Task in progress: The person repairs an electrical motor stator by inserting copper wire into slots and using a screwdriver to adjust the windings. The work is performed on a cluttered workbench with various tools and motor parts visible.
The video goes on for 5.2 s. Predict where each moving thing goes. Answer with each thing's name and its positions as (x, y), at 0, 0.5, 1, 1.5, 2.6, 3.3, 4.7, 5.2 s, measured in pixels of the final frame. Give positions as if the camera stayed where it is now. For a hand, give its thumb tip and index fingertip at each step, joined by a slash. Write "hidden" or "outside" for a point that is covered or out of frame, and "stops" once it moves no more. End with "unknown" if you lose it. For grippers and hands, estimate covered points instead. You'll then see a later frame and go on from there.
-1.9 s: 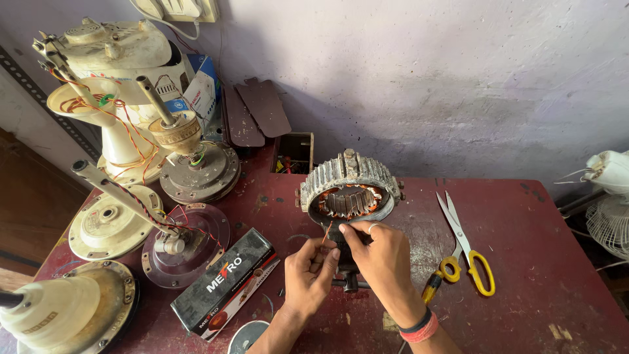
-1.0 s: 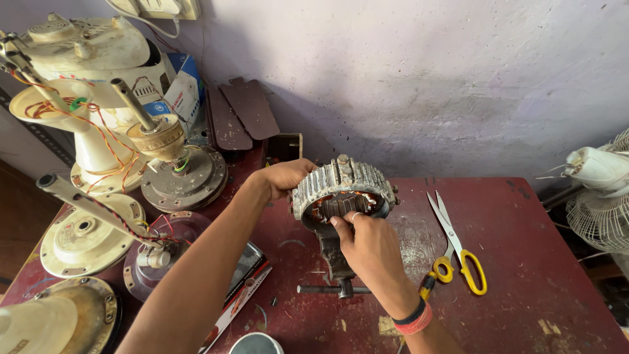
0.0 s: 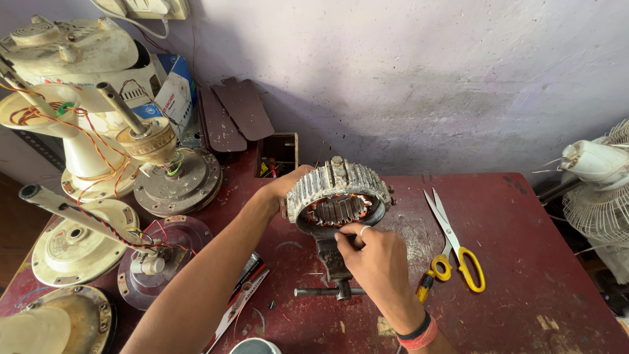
thin copper winding wire: (340, 230) (340, 229) (341, 227) (373, 222) (364, 215) (344, 199) (341, 224) (339, 221)
left hand: (330, 191)/(337, 189) (326, 184)/(333, 183) (331, 184)/(334, 185) (322, 178)/(325, 175) (324, 191)/(326, 176) (327, 193)/(328, 178) (337, 191)/(339, 188) (347, 182)/(348, 183)
right hand: (342, 237)/(343, 232) (339, 234)/(340, 232) (342, 230)/(343, 231) (378, 221)/(377, 219) (367, 218)/(368, 214) (341, 207)/(345, 201) (343, 232)/(344, 223) (341, 231)/(342, 221)

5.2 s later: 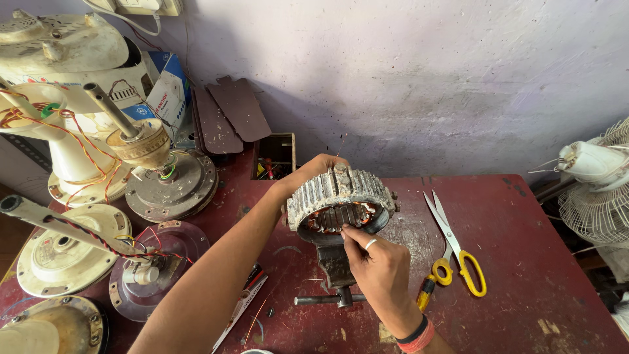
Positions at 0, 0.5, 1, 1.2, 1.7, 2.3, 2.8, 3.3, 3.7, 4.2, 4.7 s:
thin copper winding wire: (344, 226) (370, 237) (353, 228) (354, 233) (356, 247) (356, 252) (346, 246) (345, 242) (346, 242) (357, 278) (367, 262)
left hand: (351, 186)/(353, 187) (238, 129)/(247, 134) (361, 243)/(341, 208) (354, 242)/(343, 214) (353, 237)/(352, 225) (361, 243)/(352, 227) (346, 241)/(348, 223) (350, 237)/(345, 217) (355, 256)/(336, 214) (349, 255)/(361, 266) (366, 254)/(367, 265)
right hand: (347, 236)/(347, 226) (379, 240)/(378, 227) (365, 171)/(354, 176) (362, 178)/(348, 184) (354, 184)/(342, 181) (415, 231)/(382, 170) (357, 232)/(354, 204) (357, 232)/(350, 205) (373, 240)/(380, 196) (361, 317)/(360, 301) (367, 273)/(361, 277)

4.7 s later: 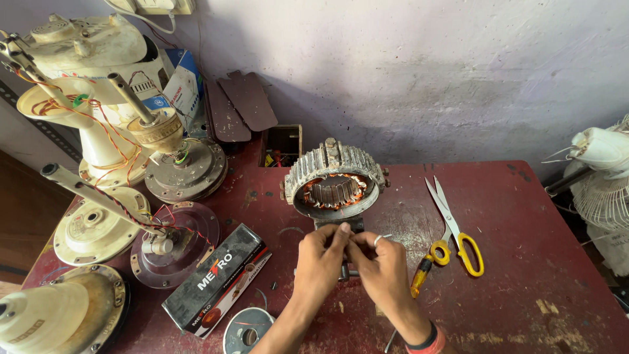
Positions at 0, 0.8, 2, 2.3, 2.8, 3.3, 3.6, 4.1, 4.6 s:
thin copper winding wire: (350, 236) (336, 188) (336, 241) (346, 231) (334, 238) (329, 222) (326, 207) stops
left hand: (347, 226)/(350, 238) (335, 190)/(347, 205) (321, 255)/(325, 269) (340, 235)/(351, 246) (331, 228)/(347, 232) (246, 147)/(259, 152) (321, 149)/(321, 161) (330, 158)/(328, 169) (324, 173)/(328, 176)
right hand: (351, 247)/(346, 251) (351, 154)/(335, 150) (364, 241)/(353, 227) (357, 222)/(358, 220) (336, 252)/(331, 248) (326, 229)/(329, 234) (324, 216)/(326, 215) (319, 214)/(322, 212) (320, 214)/(328, 203)

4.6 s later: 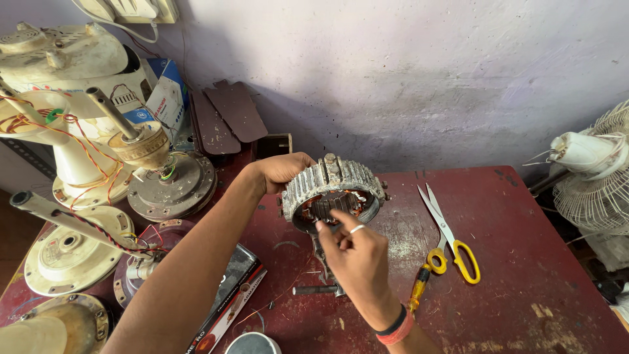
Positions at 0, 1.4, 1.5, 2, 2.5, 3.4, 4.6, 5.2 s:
thin copper winding wire: (322, 218) (344, 216) (344, 215) (348, 215) (317, 237) (338, 236) (330, 250) (345, 250)
left hand: (322, 183)/(326, 185) (332, 181)/(336, 184) (334, 180)/(337, 184) (332, 180)/(334, 177) (325, 178)/(325, 166) (323, 179)/(326, 167) (334, 234)/(323, 197) (339, 227)/(329, 198)
right hand: (322, 226)/(330, 214) (344, 221)/(340, 227) (345, 220)/(341, 227) (348, 219)/(344, 228) (320, 239)/(323, 252) (340, 244)/(336, 261) (336, 258)/(341, 275) (346, 229)/(341, 192)

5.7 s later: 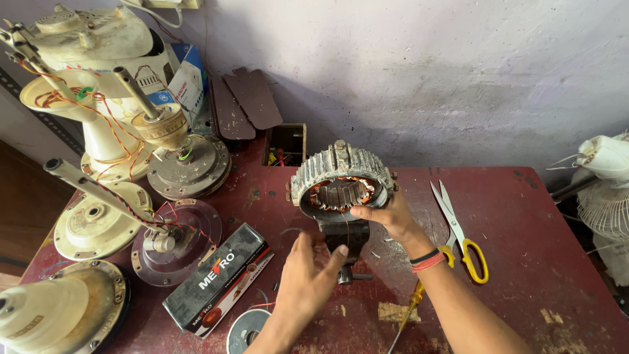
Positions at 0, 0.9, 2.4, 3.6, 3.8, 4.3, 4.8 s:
thin copper winding wire: (347, 236) (344, 245) (353, 247) (355, 264) (354, 260) (354, 246) (344, 302)
round grey wire spool with white rim: (250, 333) (250, 333) (250, 333) (250, 333) (250, 333) (250, 333) outside
left hand: (345, 249)/(321, 241) (342, 286)/(345, 269) (358, 316)/(363, 298) (345, 221)/(341, 190) (348, 214)/(337, 186) (348, 216)/(337, 191) (349, 219)/(337, 192)
right hand: (353, 213)/(349, 184) (348, 213)/(348, 187) (349, 213)/(350, 187) (349, 213)/(351, 184) (349, 212)/(350, 188) (385, 232)/(389, 227) (374, 334)/(352, 311)

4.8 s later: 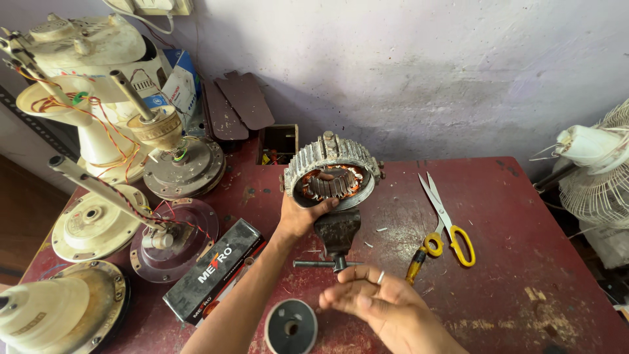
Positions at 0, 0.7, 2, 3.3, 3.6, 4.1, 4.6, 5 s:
thin copper winding wire: (336, 275) (338, 291) (342, 209) (362, 203) (356, 191) (348, 194) (389, 224) (426, 256)
round grey wire spool with white rim: (291, 327) (337, 324) (337, 317) stops
right hand: (364, 301)/(344, 283) (362, 341)/(334, 317) (341, 213)/(349, 217) (363, 207)/(362, 200) (358, 193)/(362, 186) (349, 199)/(356, 196) (343, 193)/(345, 187) (362, 215)/(367, 209)

